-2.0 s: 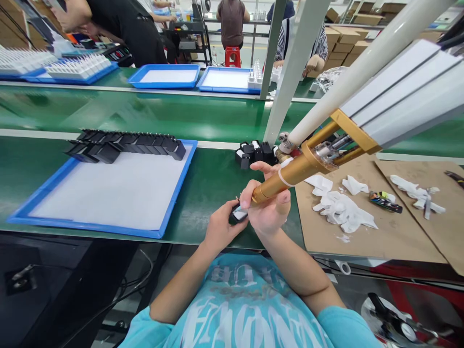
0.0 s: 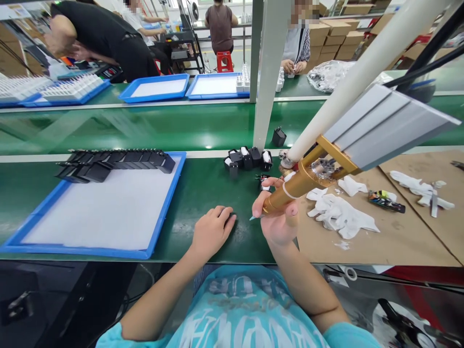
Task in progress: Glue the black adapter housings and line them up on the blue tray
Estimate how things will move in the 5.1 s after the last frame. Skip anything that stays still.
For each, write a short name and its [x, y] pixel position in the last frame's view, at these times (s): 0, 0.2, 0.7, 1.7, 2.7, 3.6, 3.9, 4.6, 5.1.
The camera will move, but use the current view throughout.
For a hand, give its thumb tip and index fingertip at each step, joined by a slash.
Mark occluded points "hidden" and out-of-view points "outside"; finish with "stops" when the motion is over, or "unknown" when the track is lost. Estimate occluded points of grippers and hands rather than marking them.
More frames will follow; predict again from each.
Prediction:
gold glue dispenser: [301, 180] [300, 181] [300, 180] [302, 178] [305, 170] [325, 142] [325, 145] [320, 136] [314, 123]
black adapter housing: [229, 219] [230, 218] [229, 218] [227, 217] [231, 216] [227, 212] [227, 212] [227, 212] [242, 220]
black adapter housing: [279, 136] [279, 136] [279, 136] [279, 136] [279, 136] [198, 136] [207, 153] [208, 171] [224, 168]
left hand: [233, 217]/[231, 213] [231, 219]/[230, 214] [228, 216]/[240, 208] [232, 217]/[230, 210] [236, 214]/[235, 203] [208, 144]/[198, 129] [215, 162]/[209, 148] [218, 176]/[216, 169] [238, 216]/[242, 209]
right hand: [291, 203]/[280, 186] [291, 203]/[281, 186] [291, 201]/[282, 184] [290, 199]/[286, 183] [290, 185]/[290, 177] [300, 171]/[309, 154] [300, 171]/[311, 155] [305, 170]/[320, 156] [241, 215]/[238, 209]

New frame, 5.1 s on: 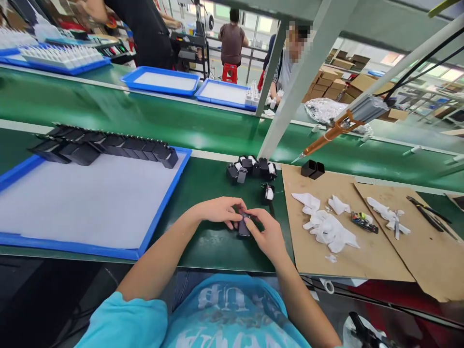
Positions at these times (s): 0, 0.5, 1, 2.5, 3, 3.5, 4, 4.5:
black adapter housing: [244, 225] [253, 232] [253, 229] [251, 239] [265, 232] [261, 235] [240, 233] [214, 233]
left hand: [244, 220]/[247, 213] [246, 228]/[250, 220] [253, 225]/[250, 219] [243, 191]/[237, 199] [272, 249]/[272, 216] [267, 247]/[259, 220] [229, 236]/[237, 215] [216, 238]/[219, 214]
right hand: [246, 219]/[244, 214] [254, 228]/[250, 225] [257, 234]/[255, 232] [254, 248]/[256, 232] [269, 223]/[254, 223] [263, 227]/[246, 229] [234, 244]/[238, 227] [233, 250]/[226, 235]

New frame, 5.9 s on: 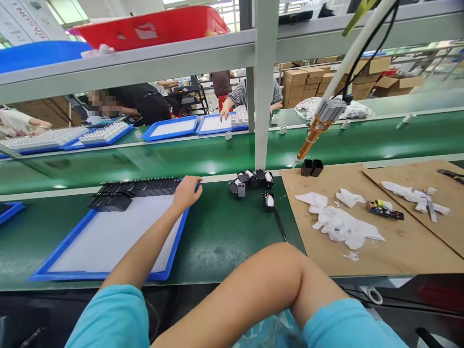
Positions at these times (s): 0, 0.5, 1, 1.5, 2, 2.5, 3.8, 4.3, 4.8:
gold glue dispenser: [313, 134] [313, 134] [313, 148] [312, 162] [312, 190] [300, 198] [282, 197] [272, 201] [283, 196]
black adapter housing: [233, 188] [230, 190] [231, 220] [232, 236] [232, 235] [237, 242] [238, 245] [241, 247] [235, 241]
left hand: [199, 185]/[201, 181] [231, 196]/[230, 175] [234, 231]/[235, 207] [232, 250]/[238, 224] [238, 242]/[234, 219] [228, 236]/[231, 231] [246, 249]/[240, 241] [251, 248]/[244, 237] [243, 246]/[238, 228]

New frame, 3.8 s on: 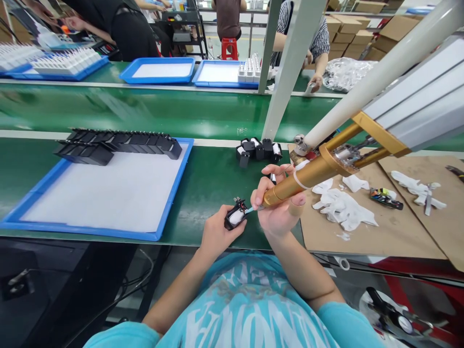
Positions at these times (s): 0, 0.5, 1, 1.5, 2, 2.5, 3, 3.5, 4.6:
gold glue dispenser: [313, 173] [303, 177] [312, 172] [326, 175] [331, 176] [333, 173] [334, 174] [346, 181] [339, 173]
black adapter housing: [235, 217] [239, 219] [232, 212] [236, 210] [237, 215] [238, 214] [240, 213] [235, 216] [105, 149]
left hand: [243, 221]/[237, 213] [249, 220]/[243, 210] [240, 217]/[236, 200] [234, 210]/[243, 200] [241, 214]/[244, 206] [241, 214]/[245, 206] [242, 215]/[244, 206] [228, 202]/[240, 194] [116, 153]/[104, 142]
right hand: [304, 193]/[282, 170] [294, 197]/[269, 182] [310, 190]/[284, 176] [322, 192]/[297, 179] [326, 192]/[302, 178] [324, 188]/[303, 179] [330, 190]/[306, 177] [339, 198]/[315, 180] [330, 194]/[311, 173]

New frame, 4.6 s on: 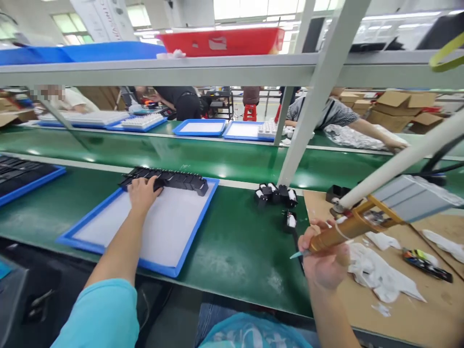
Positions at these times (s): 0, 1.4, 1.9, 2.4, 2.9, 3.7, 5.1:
gold glue dispenser: [352, 227] [362, 237] [362, 238] [361, 239] [363, 239] [363, 237] [327, 224]
black adapter housing: [260, 198] [252, 253] [259, 255] [253, 244] [258, 250] [251, 253] [258, 263]
left hand: [161, 186]/[155, 177] [256, 256]/[248, 243] [272, 263]/[266, 247] [265, 243]/[261, 239] [264, 251]/[269, 245] [246, 242]/[242, 228] [263, 270]/[260, 251]
right hand: [349, 246]/[328, 223] [360, 259]/[335, 234] [358, 261]/[334, 234] [357, 262]/[333, 234] [361, 262]/[338, 235] [359, 259]/[338, 236] [323, 245]/[302, 220]

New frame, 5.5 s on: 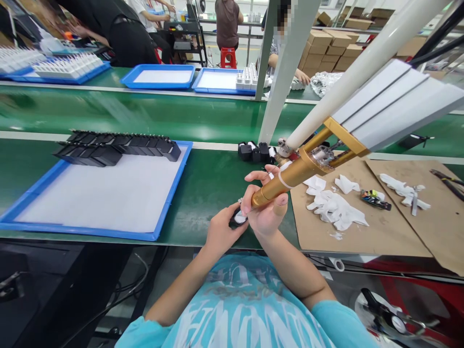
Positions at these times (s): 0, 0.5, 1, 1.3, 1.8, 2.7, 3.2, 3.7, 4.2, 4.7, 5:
gold glue dispenser: [296, 172] [295, 171] [312, 173] [314, 174] [315, 173] [321, 173] [327, 169] [329, 170] stops
black adapter housing: [239, 217] [236, 215] [232, 206] [233, 213] [239, 210] [219, 211] [171, 207] [181, 210] [197, 198] [222, 203] [217, 203]
left hand: [245, 220]/[244, 207] [242, 218]/[240, 205] [235, 205]/[239, 196] [236, 213]/[243, 196] [239, 211]/[244, 208] [215, 198]/[223, 194] [163, 204]/[167, 187] [174, 214]/[178, 192] [204, 200]/[202, 190] [224, 208]/[224, 196] [222, 204]/[212, 199]
right hand: [286, 193]/[268, 174] [294, 196]/[274, 176] [307, 193]/[290, 178] [311, 193]/[296, 178] [312, 191]/[296, 178] [316, 193]/[302, 174] [317, 189]/[305, 169] [318, 189]/[306, 169] [317, 187]/[307, 170] stops

